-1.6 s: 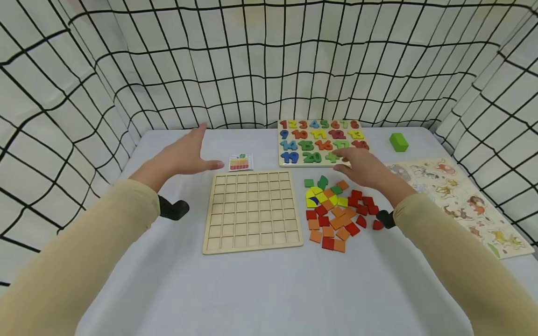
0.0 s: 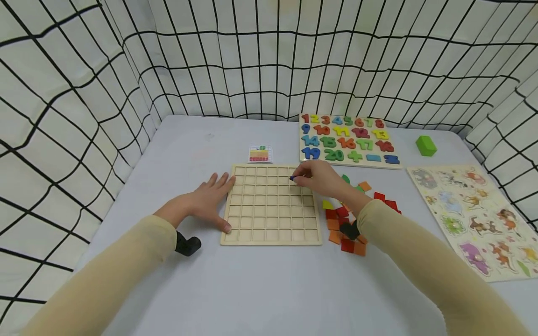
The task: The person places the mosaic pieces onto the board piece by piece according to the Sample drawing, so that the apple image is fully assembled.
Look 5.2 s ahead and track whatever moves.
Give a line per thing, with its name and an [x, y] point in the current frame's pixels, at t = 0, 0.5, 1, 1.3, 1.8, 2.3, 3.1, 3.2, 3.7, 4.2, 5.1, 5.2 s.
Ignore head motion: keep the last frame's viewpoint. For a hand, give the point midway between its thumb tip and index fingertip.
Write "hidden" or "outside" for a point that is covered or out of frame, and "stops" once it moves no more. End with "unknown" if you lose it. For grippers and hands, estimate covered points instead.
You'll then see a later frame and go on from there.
small blue half-round tile: [293, 178] [267, 174] [258, 179] stops
green quarter-circle tile: [345, 179] [345, 179] [345, 179] [345, 179] [345, 179] [344, 181] [343, 183] [343, 183] [338, 180] [324, 168] [272, 174] [273, 174]
right hand: [284, 180] [257, 178] [248, 180] [250, 182] [251, 183] [276, 162] [332, 178] [332, 180] [327, 179] [314, 168] [261, 170] [261, 171]

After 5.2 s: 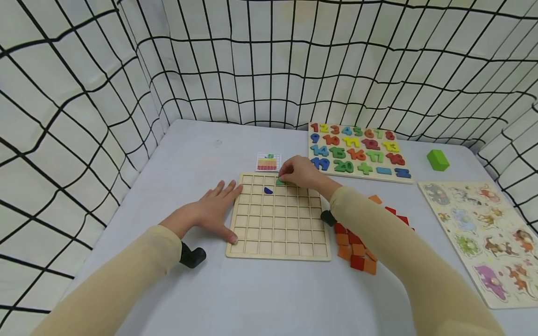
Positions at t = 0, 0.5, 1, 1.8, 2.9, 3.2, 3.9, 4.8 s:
green square tile: [338, 193] [338, 193] [338, 193] [337, 192] [301, 179] [292, 181] stops
right hand: [269, 179] [269, 180] [283, 175] [331, 191] [291, 174] [282, 177] [287, 175] [340, 199]

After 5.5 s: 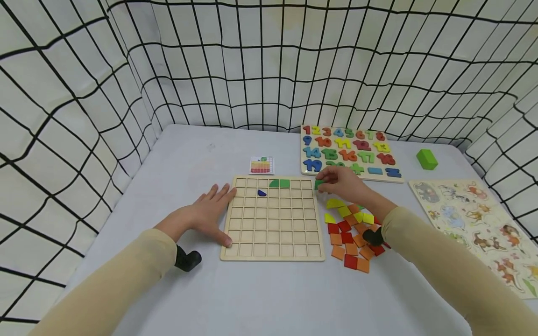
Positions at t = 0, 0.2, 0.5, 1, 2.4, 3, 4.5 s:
green quarter-circle tile: [319, 185] [305, 185] [286, 190] stops
green square tile: hidden hidden hidden hidden [360, 203] [348, 194] [273, 192]
right hand: [307, 184] [295, 184] [278, 188] [275, 191] [347, 204] [337, 194] [263, 191]

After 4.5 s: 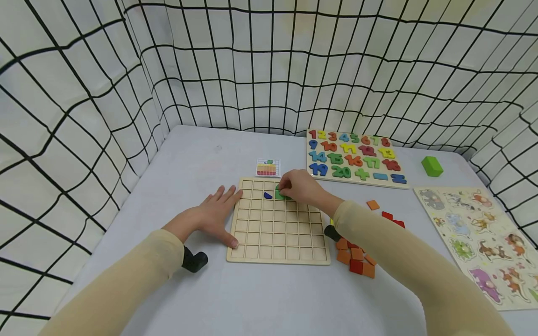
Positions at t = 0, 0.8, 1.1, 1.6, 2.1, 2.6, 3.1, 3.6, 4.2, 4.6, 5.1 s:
yellow quarter-circle tile: [336, 207] [336, 207] [336, 207] [336, 207] [336, 207] [312, 198] [256, 202] [245, 204] stops
right hand: [270, 193] [303, 190] [330, 194] [330, 213] [324, 208] [302, 196] [247, 197] [235, 199] [241, 198] [286, 194] [323, 214]

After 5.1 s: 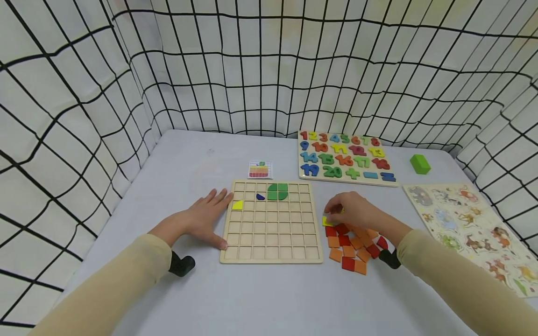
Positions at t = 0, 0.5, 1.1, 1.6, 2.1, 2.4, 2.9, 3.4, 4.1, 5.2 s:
yellow square tile: [341, 216] [341, 216] [337, 212] [336, 213] [310, 200] [279, 199] [250, 204] stops
right hand: [315, 214] [330, 214] [325, 215] [323, 216] [298, 199] [269, 196] [242, 201] [239, 204] [277, 196] [313, 202]

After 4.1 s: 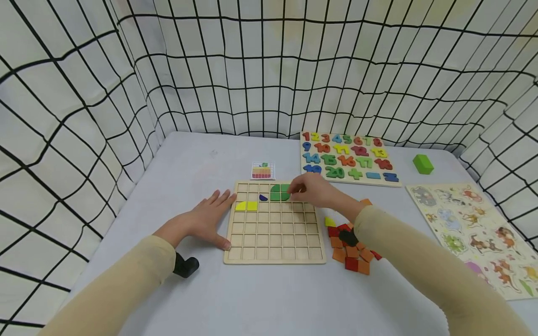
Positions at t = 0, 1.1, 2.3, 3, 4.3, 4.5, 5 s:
yellow quarter-circle tile: hidden [328, 202] [262, 206] stops
yellow quarter-circle tile: [330, 222] [330, 222] hidden hidden [328, 219] [328, 219] [325, 209]
right hand: [279, 196] [316, 202] [252, 204] [257, 203] [314, 221] [315, 221] [312, 210]

